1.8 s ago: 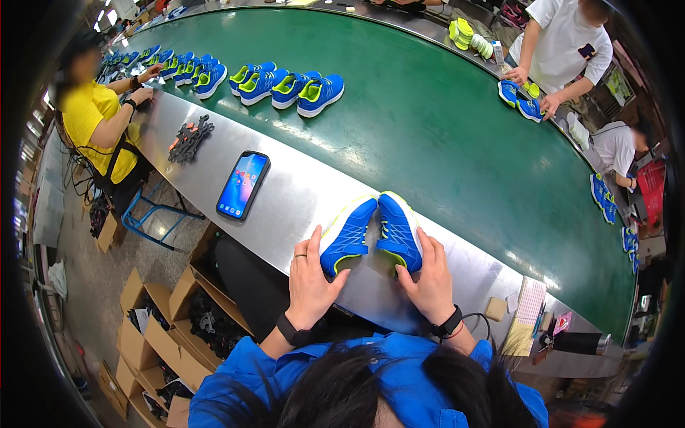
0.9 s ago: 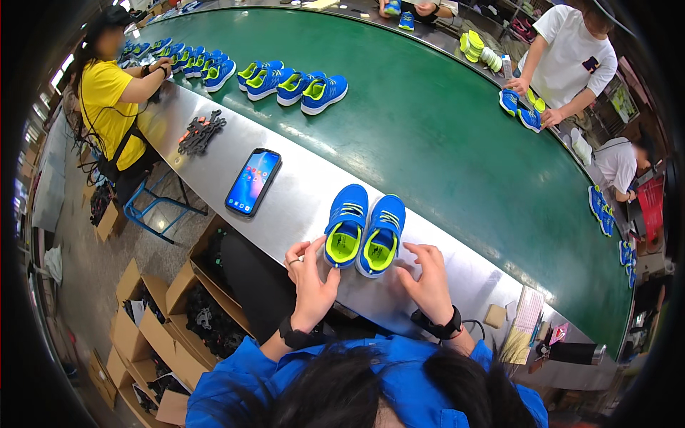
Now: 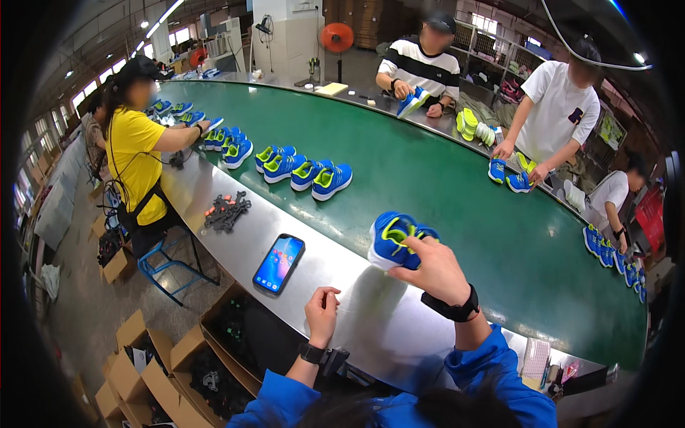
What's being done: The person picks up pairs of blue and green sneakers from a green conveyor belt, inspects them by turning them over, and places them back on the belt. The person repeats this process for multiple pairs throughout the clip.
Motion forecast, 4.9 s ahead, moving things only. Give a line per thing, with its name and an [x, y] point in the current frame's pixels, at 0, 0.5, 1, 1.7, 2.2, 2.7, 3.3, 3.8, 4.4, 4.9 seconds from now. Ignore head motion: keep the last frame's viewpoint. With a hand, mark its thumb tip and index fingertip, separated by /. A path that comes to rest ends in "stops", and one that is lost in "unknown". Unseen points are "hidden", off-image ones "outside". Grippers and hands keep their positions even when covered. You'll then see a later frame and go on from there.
blue and green sneaker: [392, 241] [436, 252] [424, 209] [391, 207] [364, 198] stops
blue and green sneaker: [421, 240] [462, 251] [451, 209] [418, 206] [389, 202] stops
blue and green sneaker: hidden hidden [341, 177] [341, 177] [338, 173] [335, 179] [323, 172] stops
left hand: [331, 292]/[337, 293] [334, 294]/[340, 295] [333, 293]/[337, 295] [333, 295]/[339, 297] [340, 295]/[345, 296] [347, 297]/[351, 297] [348, 293]/[349, 295] [337, 295]/[342, 296] stops
right hand: [393, 272]/[406, 247] [438, 287]/[452, 265] [424, 241]/[434, 224] [378, 241]/[387, 217] [327, 201]/[332, 177] [327, 204]/[330, 184] [306, 261]/[299, 244] unknown

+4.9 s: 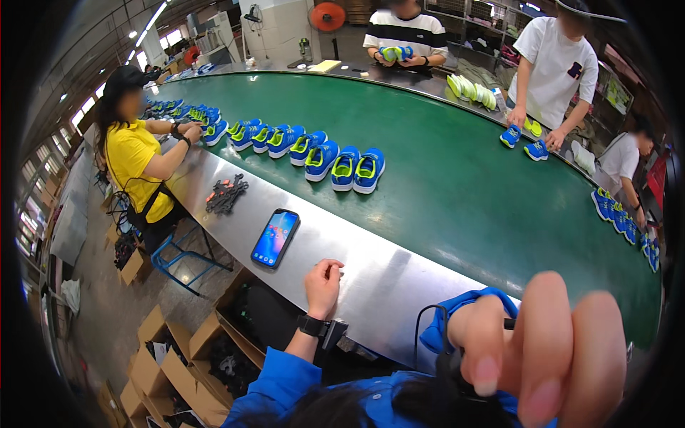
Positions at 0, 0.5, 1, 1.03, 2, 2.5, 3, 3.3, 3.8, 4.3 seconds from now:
left hand: [335, 265]/[340, 266] [340, 267]/[344, 268] [338, 267]/[343, 267] [338, 267]/[343, 267] [340, 266]/[344, 266] [340, 266]/[344, 267] [339, 267]/[343, 268] [337, 269]/[343, 269] [404, 228]/[410, 233] [474, 228]/[481, 234]

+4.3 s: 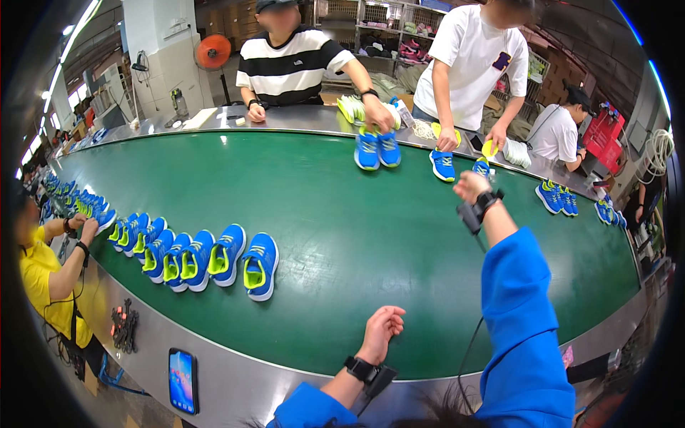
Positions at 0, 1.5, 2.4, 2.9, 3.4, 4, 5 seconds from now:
blue and green sneaker: [442, 164] [442, 164] [442, 164] [442, 164] [442, 164] [429, 162] [396, 232]
blue and green sneaker: [482, 169] [482, 169] [482, 169] [482, 169] [465, 167] [458, 169] [408, 204]
left hand: [393, 307]/[404, 309] [428, 317]/[427, 321] [442, 319]/[438, 323] [443, 317]/[439, 322] [440, 324]/[437, 328] [434, 329]/[433, 334] [422, 316]/[422, 317]
right hand: [464, 171]/[465, 173] [454, 204]/[450, 202] [446, 202]/[443, 202] [443, 203]/[440, 203] [449, 177]/[459, 170] [442, 173]/[455, 170] [420, 230]/[423, 216]

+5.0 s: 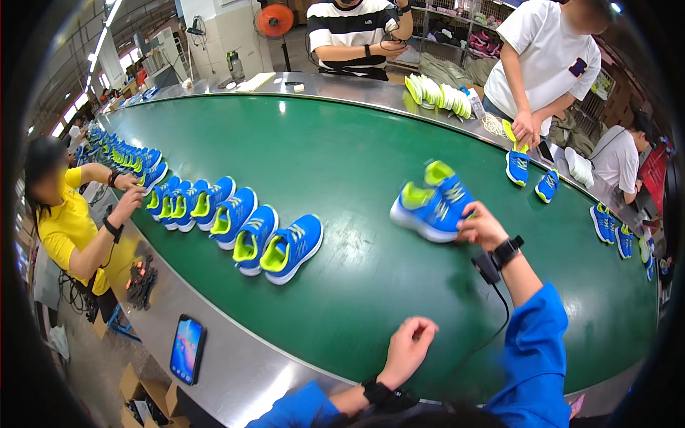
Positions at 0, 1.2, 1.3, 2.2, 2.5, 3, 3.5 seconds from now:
blue and green sneaker: [424, 215] outside outside outside outside [323, 425] [312, 410]
blue and green sneaker: [451, 192] [371, 409] [370, 411] outside [380, 427] [366, 418] [358, 416]
left hand: [432, 326]/[432, 327] outside/[315, 398] outside/[316, 399] outside/[271, 422] outside/[277, 421] outside outside
right hand: [458, 224]/[465, 210] [387, 414]/[375, 391] [386, 418]/[375, 392] outside/[407, 423] outside/[414, 414] outside/[385, 426] [521, 411]/[525, 404]

